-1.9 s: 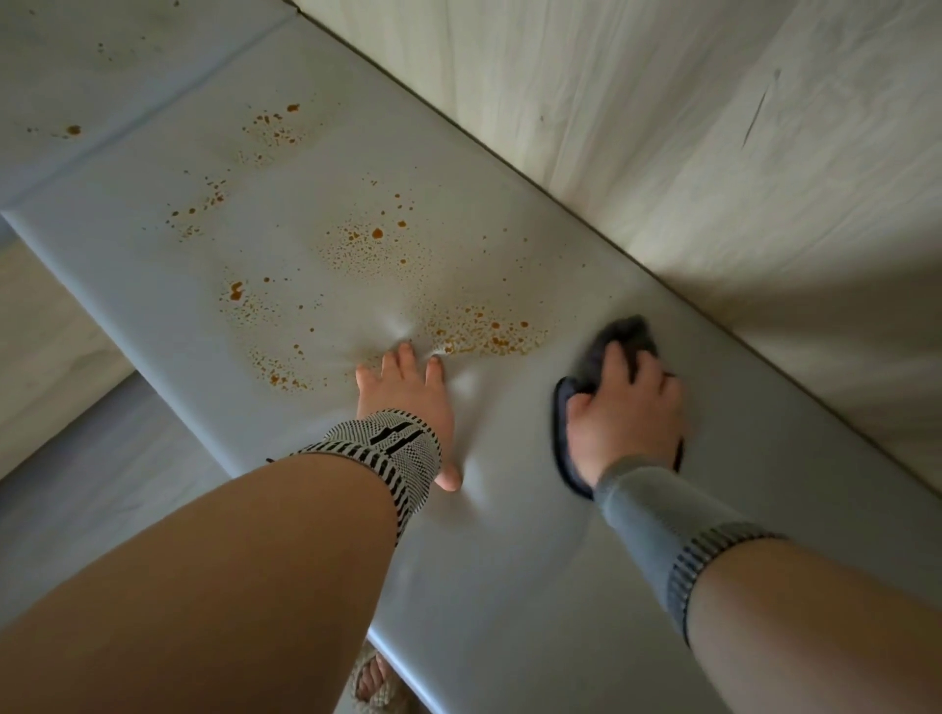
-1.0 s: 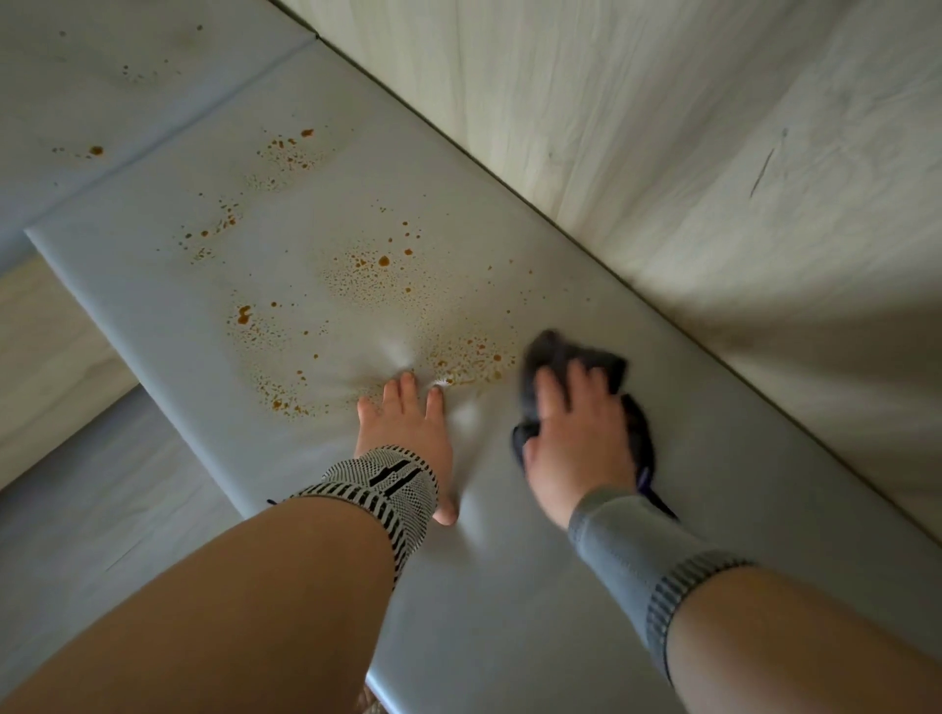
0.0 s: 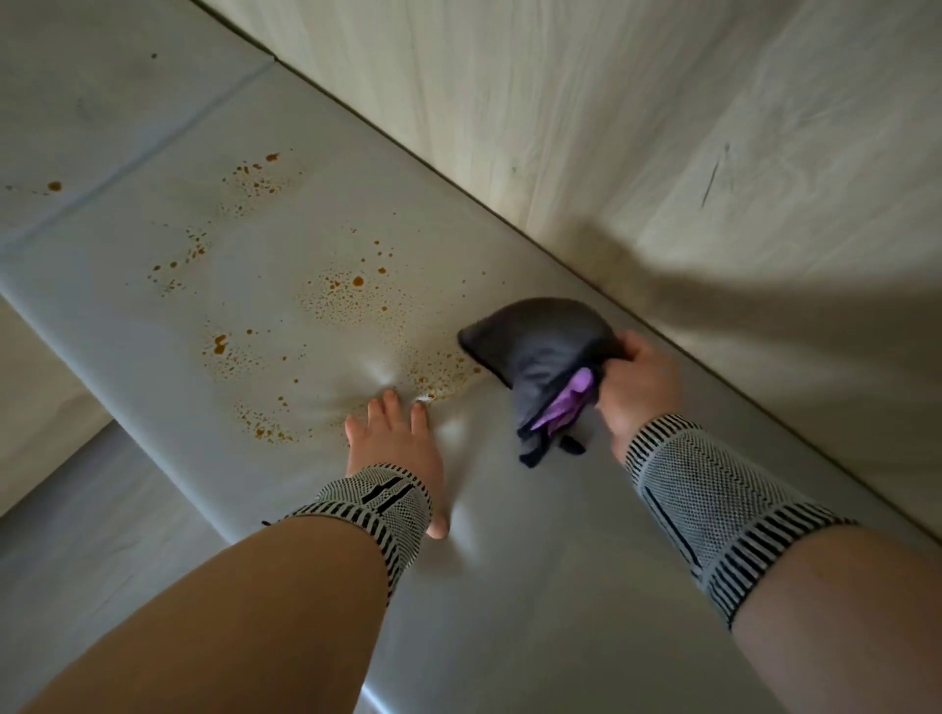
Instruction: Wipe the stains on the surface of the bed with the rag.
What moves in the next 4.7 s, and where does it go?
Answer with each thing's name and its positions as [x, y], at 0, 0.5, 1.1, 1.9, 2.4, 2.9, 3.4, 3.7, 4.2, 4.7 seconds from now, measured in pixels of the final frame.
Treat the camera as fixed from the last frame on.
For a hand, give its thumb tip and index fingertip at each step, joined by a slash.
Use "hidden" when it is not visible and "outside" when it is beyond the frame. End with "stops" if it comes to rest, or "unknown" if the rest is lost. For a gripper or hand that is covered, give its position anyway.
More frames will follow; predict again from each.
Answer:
dark gray rag: [545, 361] [517, 401] [619, 372] [574, 329] [540, 359] [500, 415] [552, 389] [487, 415] [521, 382] [517, 380]
left hand: [434, 525]/[412, 389] [436, 523]/[412, 390] [437, 523]/[413, 390] [435, 524]/[411, 392] [437, 521]/[412, 390] [437, 523]/[410, 391] [443, 521]/[414, 393] [393, 479]/[376, 367] [379, 498]/[369, 367] [379, 496]/[367, 365]
right hand: [603, 372]/[576, 346] [503, 435]/[491, 369] [583, 394]/[603, 340] [559, 341]/[572, 285] [512, 387]/[495, 332] [512, 483]/[480, 423] [525, 423]/[530, 357] [483, 463]/[464, 399] [502, 418]/[491, 358] [488, 410]/[487, 348]

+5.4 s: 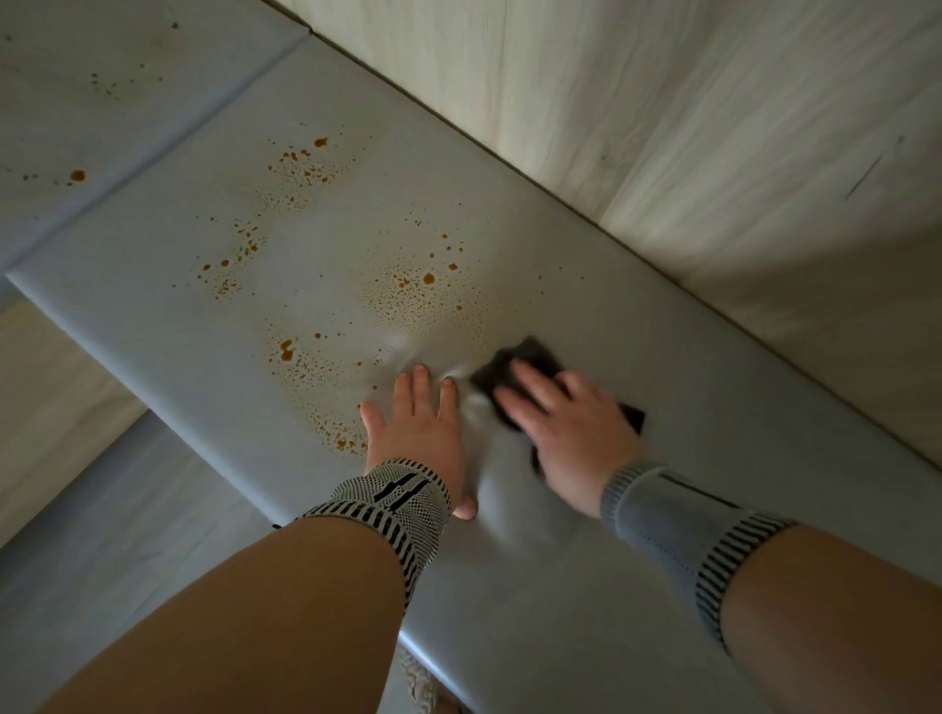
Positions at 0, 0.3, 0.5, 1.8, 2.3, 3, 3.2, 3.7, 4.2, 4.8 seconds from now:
dark gray rag: [537, 397] [520, 409] [603, 362] [659, 324] [652, 307] [540, 328] [620, 278] [592, 309] [574, 333] [561, 320]
left hand: [464, 503]/[441, 369] [466, 500]/[438, 370] [464, 502]/[439, 369] [491, 438]/[452, 310] [488, 438]/[451, 313] [485, 439]/[449, 317] [486, 438]/[450, 314] [485, 438]/[451, 312] [486, 439]/[452, 312] [493, 424]/[462, 320]
right hand: [534, 431]/[498, 371] [482, 454]/[455, 394] [576, 392]/[574, 325] [639, 344]/[642, 281] [634, 322]/[646, 258] [542, 351]/[502, 312] [598, 304]/[588, 252] [564, 343]/[526, 303] [558, 376]/[522, 340] [564, 347]/[531, 297]

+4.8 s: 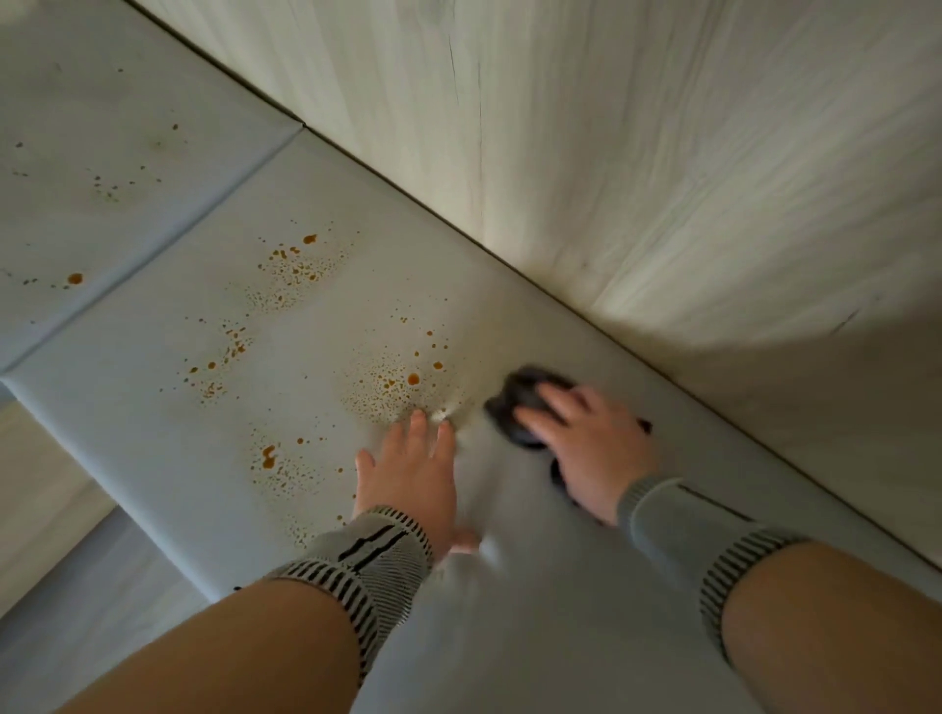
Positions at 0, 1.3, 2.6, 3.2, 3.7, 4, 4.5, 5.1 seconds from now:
dark gray rag: [548, 420] [480, 403] [442, 384] [497, 329] [477, 352] [507, 356] [486, 415] [431, 447]
left hand: [478, 532]/[447, 417] [404, 494]/[367, 363] [401, 495]/[366, 367] [401, 494]/[367, 367] [401, 494]/[367, 367] [400, 493]/[366, 365] [405, 494]/[369, 364] [332, 565]/[321, 432]
right hand: [551, 448]/[517, 396] [494, 419]/[451, 376] [459, 409]/[416, 363] [483, 347]/[486, 288] [455, 377]/[450, 315] [494, 373]/[505, 318] [460, 427]/[478, 363] [442, 463]/[415, 404]

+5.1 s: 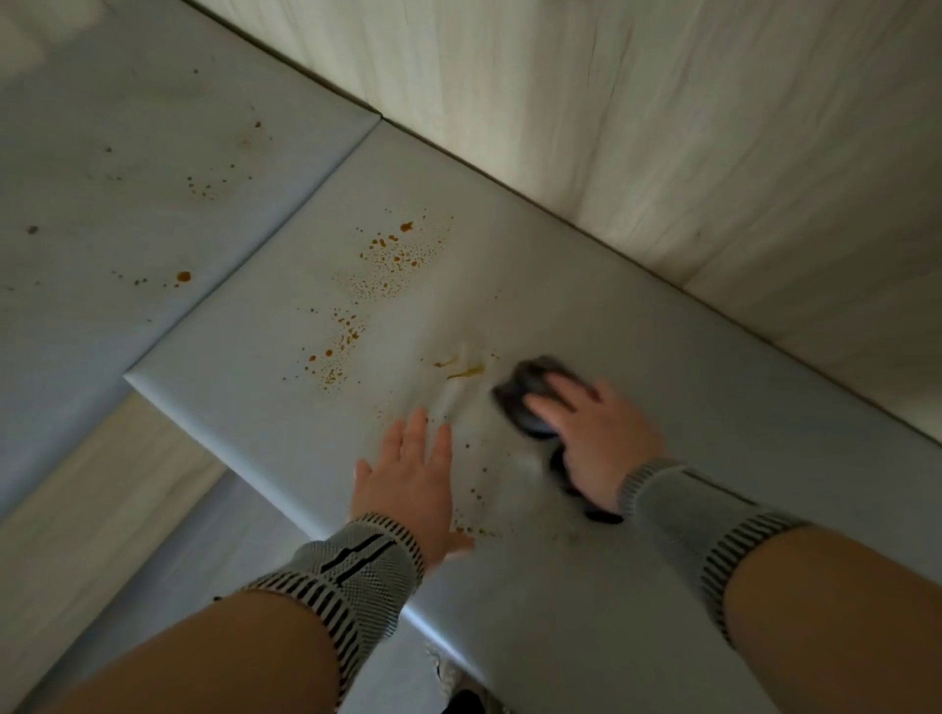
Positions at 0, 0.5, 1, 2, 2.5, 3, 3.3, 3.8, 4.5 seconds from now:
dark gray rag: [552, 420] [628, 438] [639, 479] [515, 507] [409, 502] [410, 514] [468, 480] [425, 500] [475, 447]
left hand: [472, 535]/[445, 411] [470, 555]/[452, 421] [472, 554]/[453, 420] [393, 509]/[401, 412] [368, 535]/[371, 412] [367, 533]/[373, 411] [370, 533]/[374, 412] [370, 528]/[375, 411] [319, 502]/[333, 378]
right hand: [564, 434]/[531, 380] [619, 450]/[625, 390] [624, 488]/[652, 434] [484, 510]/[541, 456] [383, 545]/[428, 461] [398, 534]/[426, 452] [440, 503]/[488, 442] [404, 558]/[412, 468] [458, 481]/[477, 407]

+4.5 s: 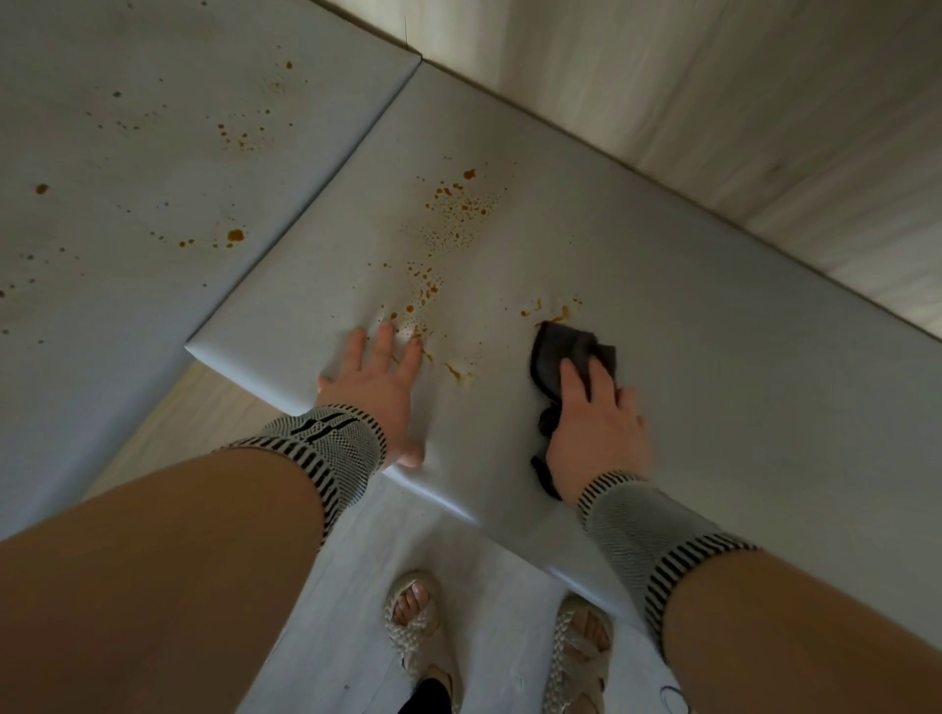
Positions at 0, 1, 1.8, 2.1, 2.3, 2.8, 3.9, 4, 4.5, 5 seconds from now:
dark gray rag: [571, 390] [525, 408] [402, 393] [425, 416] [403, 396] [396, 405] [294, 261] [281, 273] [256, 341] [271, 274]
left hand: [418, 459]/[414, 334] [417, 456]/[416, 334] [339, 401]/[283, 328] [340, 398]/[287, 330] [325, 387]/[286, 330] [244, 388]/[201, 324] [185, 387]/[149, 326] [190, 391]/[163, 334] [276, 406]/[216, 358] [187, 375]/[163, 336]
right hand: [558, 425]/[569, 351] [509, 460]/[517, 379] [396, 452]/[354, 380] [433, 498]/[386, 419] [407, 475]/[364, 400] [413, 500]/[369, 414] [285, 283]/[250, 263] [262, 301]/[231, 284] [272, 342]/[267, 337] [264, 297]/[219, 261]

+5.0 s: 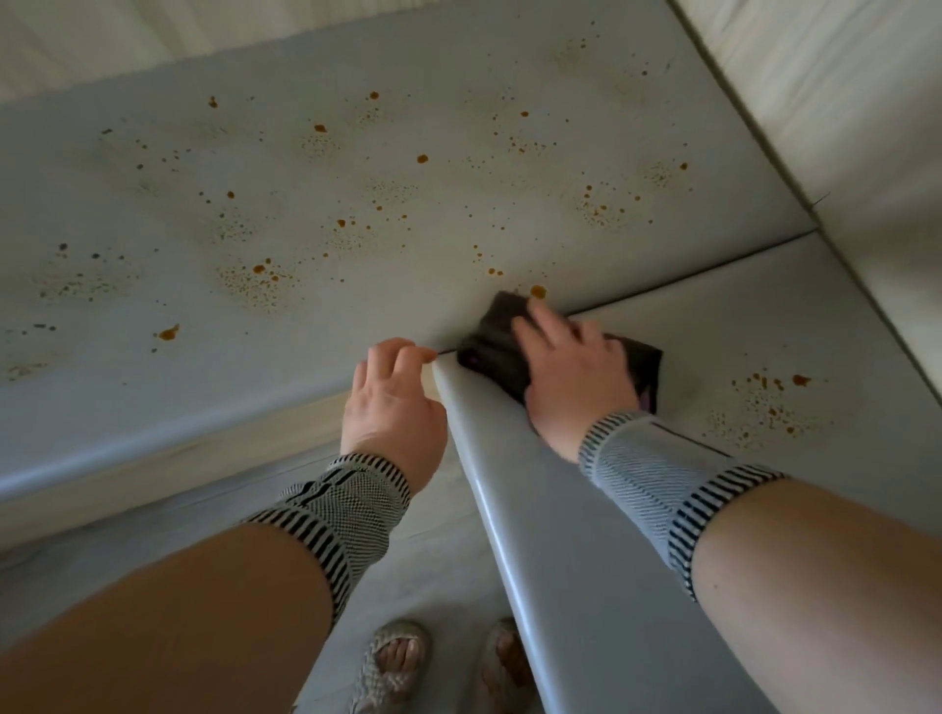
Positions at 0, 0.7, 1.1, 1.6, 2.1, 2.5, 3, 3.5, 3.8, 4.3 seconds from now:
dark gray rag: [548, 353] [586, 323] [615, 376] [657, 295] [527, 443] [525, 444] [502, 450] [549, 386] [580, 358] [493, 386]
left hand: [423, 393]/[428, 345] [529, 413]/[500, 333] [597, 334]/[602, 357] [517, 271]/[555, 287] [429, 431]/[434, 403] [466, 434]/[459, 371] [431, 390]/[440, 400] [554, 413]/[511, 309] [556, 422]/[517, 306] [447, 374]/[449, 328]
right hand: [528, 369]/[513, 312] [603, 317]/[604, 343] [594, 301]/[582, 347] [757, 272]/[728, 281] [526, 513]/[568, 543] [579, 379]/[606, 417] [453, 454]/[465, 370] [519, 427]/[514, 339] [575, 396]/[577, 322] [473, 415]/[471, 352]

